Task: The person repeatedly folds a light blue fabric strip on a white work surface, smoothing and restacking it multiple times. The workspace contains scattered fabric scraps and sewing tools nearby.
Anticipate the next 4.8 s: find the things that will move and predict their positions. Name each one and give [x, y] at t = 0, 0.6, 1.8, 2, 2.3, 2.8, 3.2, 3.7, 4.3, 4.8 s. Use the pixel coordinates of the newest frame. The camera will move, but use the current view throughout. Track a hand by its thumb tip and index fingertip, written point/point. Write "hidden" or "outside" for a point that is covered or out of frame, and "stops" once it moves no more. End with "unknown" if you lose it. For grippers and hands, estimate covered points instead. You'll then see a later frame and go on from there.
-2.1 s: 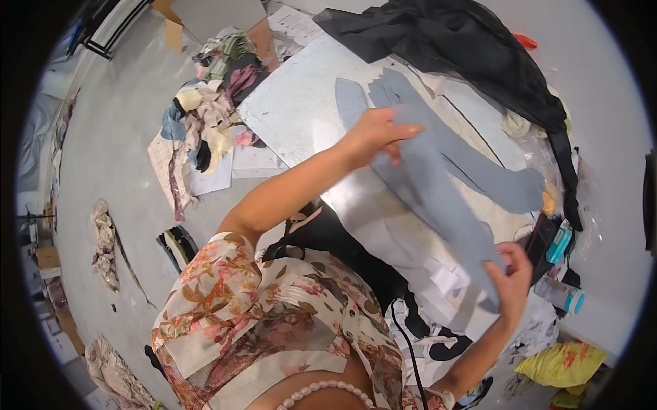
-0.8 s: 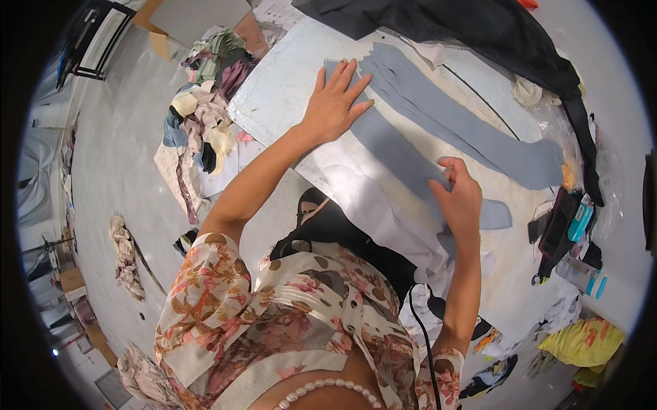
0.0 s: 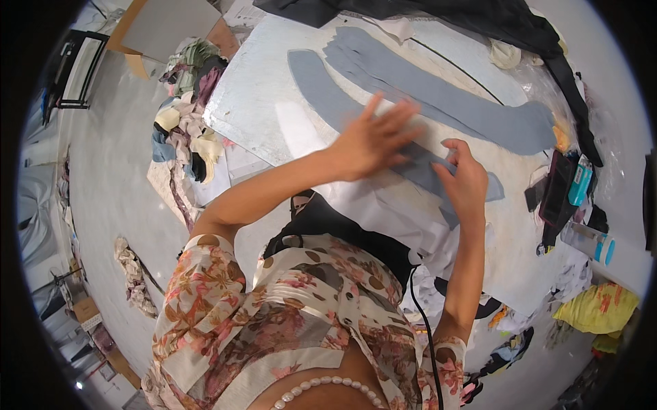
light blue curved fabric strip: [409, 161] [376, 135] [390, 139] stops
translucent white interfacing strip: hidden hidden [406, 222] [401, 219] [414, 214] [365, 184] [381, 197] [435, 220] [527, 287] [600, 329]
left hand: [400, 158]/[416, 124] [421, 202]/[446, 169] [367, 184]/[386, 155] [350, 202]/[369, 176] [345, 195]/[364, 169] [318, 183]/[324, 169] [350, 204]/[363, 192] [344, 199]/[355, 186] [339, 192]/[347, 181] [363, 188]/[380, 169]
right hand: [434, 169]/[448, 146] [465, 182]/[478, 162] [475, 268]/[485, 262] [482, 279]/[488, 278] [519, 266]/[522, 265] [383, 198]/[390, 194] [402, 197]/[402, 195] [520, 272]/[527, 257] [570, 365]/[575, 359] [601, 336]/[606, 325]

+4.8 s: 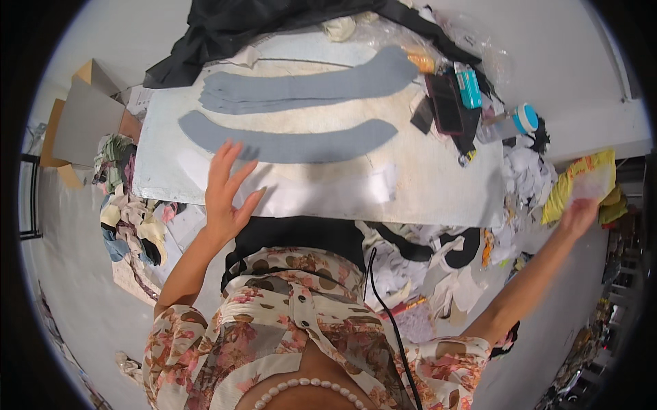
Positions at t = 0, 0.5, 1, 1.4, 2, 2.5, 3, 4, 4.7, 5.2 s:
translucent white interfacing strip: [587, 187] [323, 56] [285, 72] [292, 82] [246, 150] [246, 146] [254, 147] [276, 150] [256, 147] [253, 145]
left hand: [255, 185]/[256, 163] [362, 100]/[358, 64] [310, 59]/[309, 50] [243, 46]/[249, 42] [193, 128]/[194, 135] [192, 121]/[185, 118] [222, 122]/[208, 100] [286, 161]/[287, 126] unknown
right hand: [593, 191]/[590, 180] [369, 74]/[370, 72] [337, 82]/[332, 58] [390, 103]/[394, 90] [312, 161]/[316, 145] [309, 158]/[314, 140] [314, 154]/[316, 139] [348, 150]/[345, 116] [380, 138]/[386, 112] [373, 125]/[373, 126]

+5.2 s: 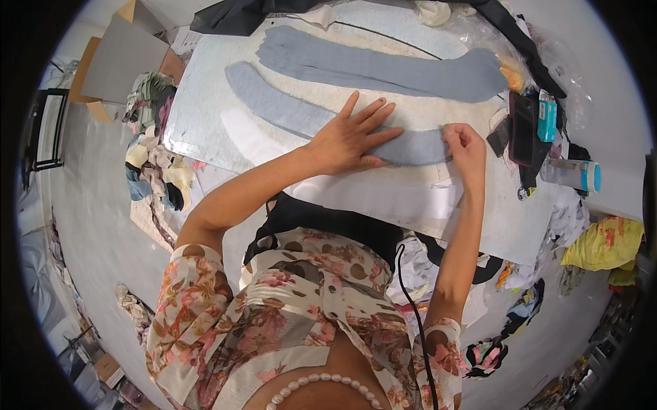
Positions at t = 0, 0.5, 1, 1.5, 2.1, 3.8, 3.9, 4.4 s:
light blue curved fabric strip: hidden hidden [348, 68] [374, 61] [366, 136] [359, 135] [360, 136] [326, 119]
left hand: [380, 166]/[398, 129] [401, 164]/[408, 128] [284, 72]/[288, 66] [301, 16]/[310, 20] [261, 83]/[268, 83] [327, 119]/[332, 86] [333, 123]/[338, 89] [374, 154]/[386, 119]
right hand: [446, 131]/[445, 131] [369, 60]/[368, 55] [315, 37]/[318, 36] [374, 56]/[368, 41] [427, 182]/[437, 168] [404, 144]/[413, 128] [403, 144]/[412, 128] [433, 148]/[442, 133]

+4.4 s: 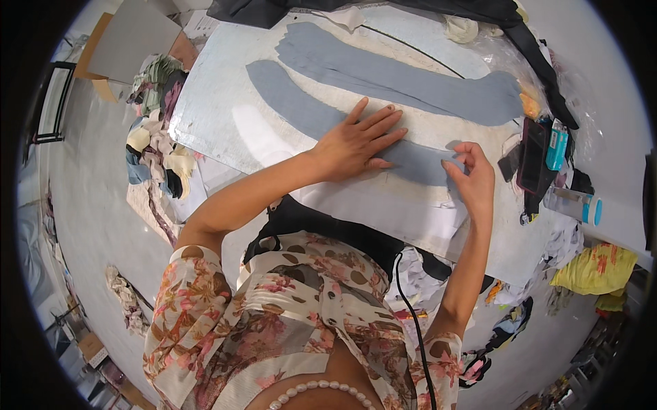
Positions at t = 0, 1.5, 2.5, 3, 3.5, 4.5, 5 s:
light blue curved fabric strip: [339, 123] [362, 134] stops
translucent white interfacing strip: hidden [367, 193] [364, 182] [511, 262] [551, 200] [411, 150] [400, 191]
left hand: [386, 166]/[402, 132] [302, 129]/[310, 105] [298, 170]/[302, 147] [287, 165]/[294, 145] [374, 195]/[389, 160] [360, 82]/[375, 85] [315, 114]/[316, 116]
right hand: [445, 166]/[455, 151] [437, 225]/[441, 223] [400, 188]/[397, 185] [552, 288]/[556, 275] [543, 229]/[544, 220] [440, 193]/[445, 170] [464, 238]/[474, 203]

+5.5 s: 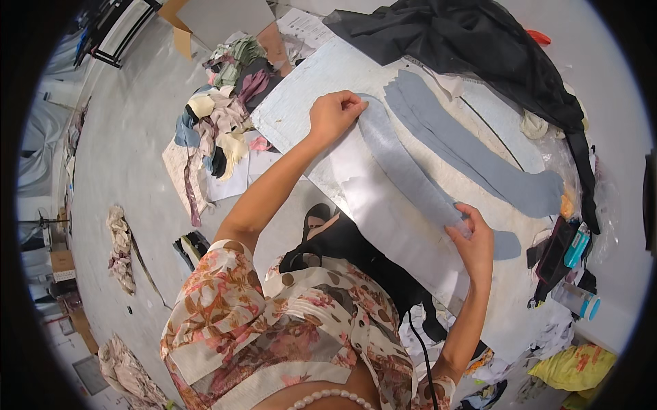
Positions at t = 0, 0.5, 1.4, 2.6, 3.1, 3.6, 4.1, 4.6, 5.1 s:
translucent white interfacing strip: [409, 180] [413, 180] [422, 187] [436, 203] [438, 204] [419, 183] [415, 181] [421, 192] [421, 192]
right hand: [448, 231]/[459, 208] [448, 224]/[458, 201] [450, 227]/[467, 198] [482, 240]/[497, 217] [492, 241]/[512, 224] [504, 244]/[523, 231] [513, 230]/[513, 230] [425, 102]/[429, 99] [433, 99]/[434, 96]

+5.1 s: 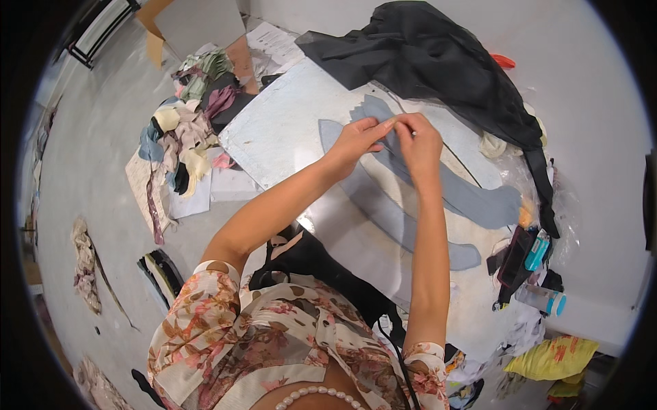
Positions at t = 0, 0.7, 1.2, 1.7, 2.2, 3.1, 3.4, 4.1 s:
light blue curved fabric strip: [443, 179] [416, 238] [380, 207] [382, 208] [389, 219] [397, 223] [375, 201] [378, 208]
left hand: [384, 123]/[388, 126] [375, 157]/[363, 163] [327, 130]/[320, 130] [349, 138]/[347, 117] [380, 184]/[390, 156] [397, 227]/[414, 199] [414, 248]/[437, 221] [420, 261]/[442, 236]
right hand: [398, 124]/[399, 121] [464, 284]/[472, 271] [416, 248]/[426, 235] [414, 242]/[423, 229] [416, 241]/[426, 228] [440, 251]/[451, 236] [438, 247]/[452, 233] [465, 258]/[480, 248]

